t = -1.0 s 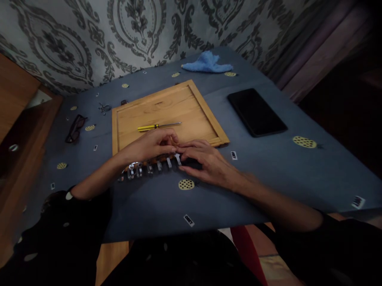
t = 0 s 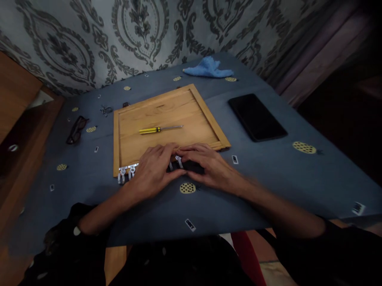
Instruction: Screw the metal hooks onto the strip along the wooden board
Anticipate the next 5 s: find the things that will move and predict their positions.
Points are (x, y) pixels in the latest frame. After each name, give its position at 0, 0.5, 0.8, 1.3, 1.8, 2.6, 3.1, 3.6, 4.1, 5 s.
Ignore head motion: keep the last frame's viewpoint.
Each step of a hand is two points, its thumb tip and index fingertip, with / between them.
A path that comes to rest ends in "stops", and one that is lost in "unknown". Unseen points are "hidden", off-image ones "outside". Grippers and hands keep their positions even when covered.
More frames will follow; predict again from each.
yellow-handled screwdriver: (159, 130) (159, 130) (157, 128) (251, 160) (229, 169) (208, 169) (207, 165) (205, 174) (204, 169) (213, 168)
left hand: (184, 170)/(178, 148) (182, 169)/(176, 156) stops
right hand: (183, 170)/(178, 163) (172, 128)/(164, 125) (162, 128)/(158, 128) (243, 161)/(248, 155) (235, 173)/(225, 166) (212, 170)/(203, 169) (210, 168)/(202, 166) (209, 174)/(200, 175) (206, 181)/(197, 178) (189, 185)/(189, 190)

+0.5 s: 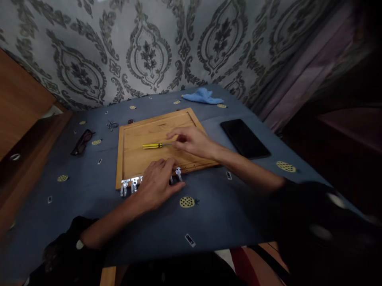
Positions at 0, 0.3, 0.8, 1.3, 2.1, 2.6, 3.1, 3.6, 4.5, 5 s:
yellow-handled screwdriver: (160, 145) (160, 143) (243, 177) (226, 184) (207, 184) (205, 180) (204, 188) (203, 184) (225, 184) (225, 184)
right hand: (174, 144)/(167, 141) (164, 144)/(160, 144) (237, 177)/(241, 172) (231, 189)/(222, 181) (210, 185)/(202, 184) (208, 183)/(201, 181) (207, 188)/(199, 189) (205, 195)/(197, 192) (190, 199)/(189, 204) (192, 198)/(190, 207)

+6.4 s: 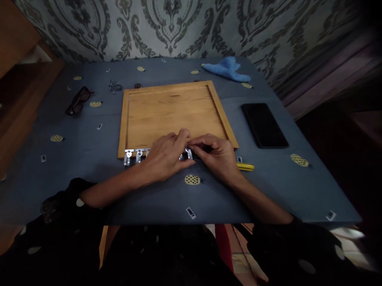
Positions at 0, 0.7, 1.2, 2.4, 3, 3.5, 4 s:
yellow-handled screwdriver: (240, 166) (240, 166) (240, 166) (240, 166) (240, 166) (240, 166) (228, 164)
right hand: (190, 145)/(185, 145) (190, 145)/(188, 146) (191, 145)/(187, 149) (191, 147)/(182, 147) (191, 147)/(184, 146) (200, 147)/(194, 141) (235, 171)/(226, 162)

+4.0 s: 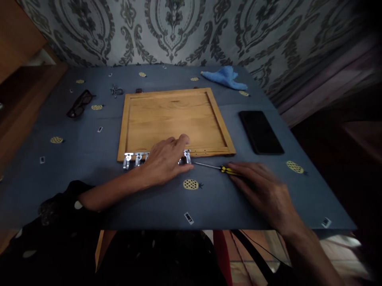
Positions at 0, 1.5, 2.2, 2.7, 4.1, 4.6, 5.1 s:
yellow-handled screwdriver: (226, 170) (223, 135) (216, 133) (215, 133) (203, 123) (207, 125) (217, 121)
right hand: (233, 176)/(224, 167) (242, 120)/(235, 130) (230, 118)/(228, 126) (229, 119)/(227, 124) (194, 124)/(201, 125) (199, 129)/(200, 126) (209, 121)/(209, 116)

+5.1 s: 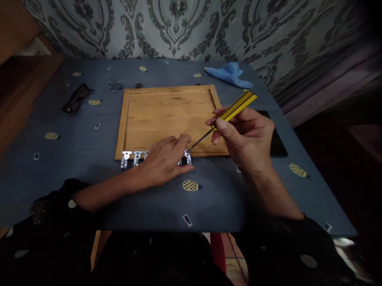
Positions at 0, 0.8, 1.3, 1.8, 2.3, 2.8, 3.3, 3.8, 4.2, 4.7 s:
yellow-handled screwdriver: (221, 121) (212, 125) stops
right hand: (213, 120)/(212, 114) (206, 128)/(204, 119) (202, 129)/(205, 121) (203, 129)/(204, 119) (200, 135)/(205, 125) (198, 133)/(204, 127) (201, 128)/(207, 124) (197, 132)/(205, 127) (204, 128)/(201, 119) (202, 130)/(205, 125)

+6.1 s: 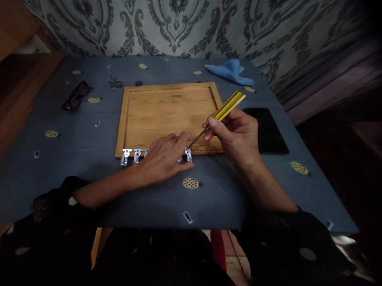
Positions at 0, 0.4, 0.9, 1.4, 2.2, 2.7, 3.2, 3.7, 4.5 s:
right hand: (205, 122)/(209, 122) (202, 124)/(205, 122) (206, 122)/(206, 122) (204, 123)/(203, 117) (206, 119)/(211, 121) (199, 123)/(207, 124) (204, 125)/(203, 116) (198, 128)/(208, 126) (199, 128)/(203, 121)

